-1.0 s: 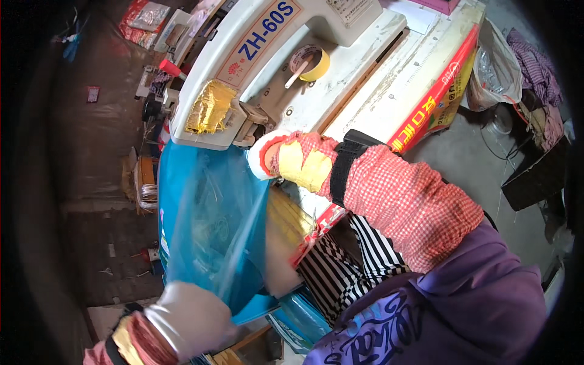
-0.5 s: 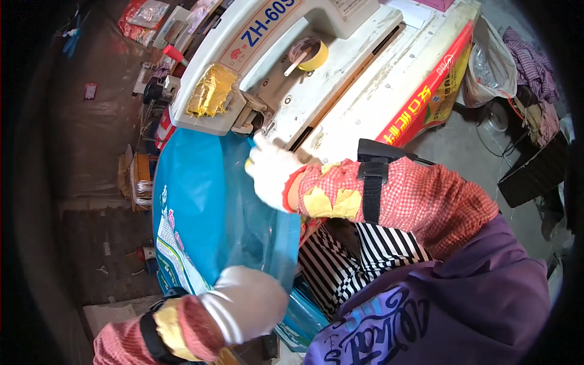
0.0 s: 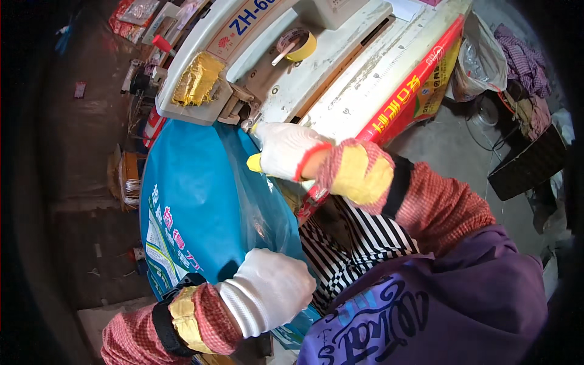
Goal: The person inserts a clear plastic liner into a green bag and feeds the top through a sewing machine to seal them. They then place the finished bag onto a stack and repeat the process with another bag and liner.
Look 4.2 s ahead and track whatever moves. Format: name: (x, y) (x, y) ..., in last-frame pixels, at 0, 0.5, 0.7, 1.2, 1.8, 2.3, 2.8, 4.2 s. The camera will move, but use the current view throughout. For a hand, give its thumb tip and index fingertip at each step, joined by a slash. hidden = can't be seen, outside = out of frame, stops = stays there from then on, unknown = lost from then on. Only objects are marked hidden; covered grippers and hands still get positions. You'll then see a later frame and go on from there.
teal printed bag with clear liner: (205, 205) (199, 203) (187, 183) (170, 193) (164, 183) (197, 210) (203, 221) (171, 244)
left hand: (304, 297)/(290, 295) (305, 294)/(294, 287) (253, 264)/(230, 254) (261, 240)/(245, 235) (261, 234)/(236, 229) (302, 267)/(300, 262) (202, 205)/(205, 181) (115, 307)/(96, 301)
right hand: (254, 171)/(263, 152) (259, 166)/(260, 151) (253, 160)/(257, 149) (251, 175)/(254, 171) (259, 152)/(258, 154) (251, 152)/(247, 160) (266, 178)/(269, 178) (217, 195)/(211, 194)

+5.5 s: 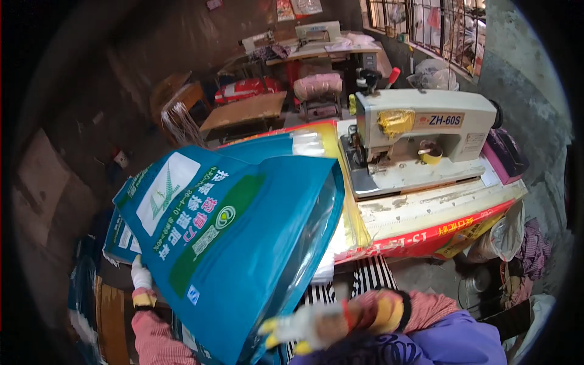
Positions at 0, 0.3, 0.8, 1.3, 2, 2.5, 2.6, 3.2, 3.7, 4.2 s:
teal printed bag with clear liner: (224, 233) (227, 235) (192, 249) (184, 259) (209, 253) (202, 262) (199, 262) (150, 320) (215, 334) (211, 320)
left hand: (144, 262)/(142, 255) (193, 315)/(182, 310) (227, 335)/(228, 327) (217, 348)/(220, 340) (214, 351)/(215, 341) (214, 350)/(215, 342) (213, 349)/(212, 341) outside outside outside
right hand: (297, 338)/(275, 332) (314, 258)/(313, 250) (288, 233)/(281, 226) (274, 263)/(268, 258) (299, 319)/(291, 314) (311, 219)/(301, 203) (312, 224)/(306, 205) (221, 272)/(225, 266) (275, 282)/(279, 281) (280, 278)/(280, 277)

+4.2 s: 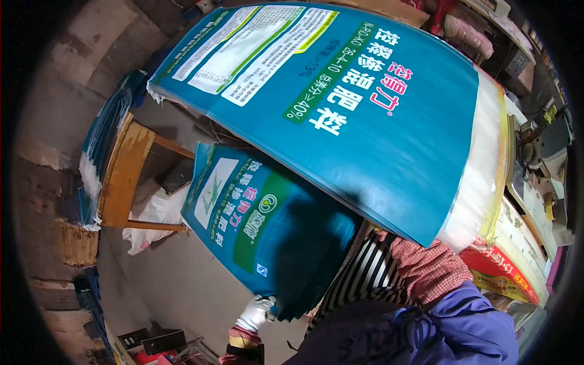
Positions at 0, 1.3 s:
teal printed bag with clear liner: (260, 219) (357, 261)
left hand: (273, 311)/(274, 307) (443, 230)/(450, 213)
right hand: (358, 196)/(358, 194) (389, 288)/(379, 281)

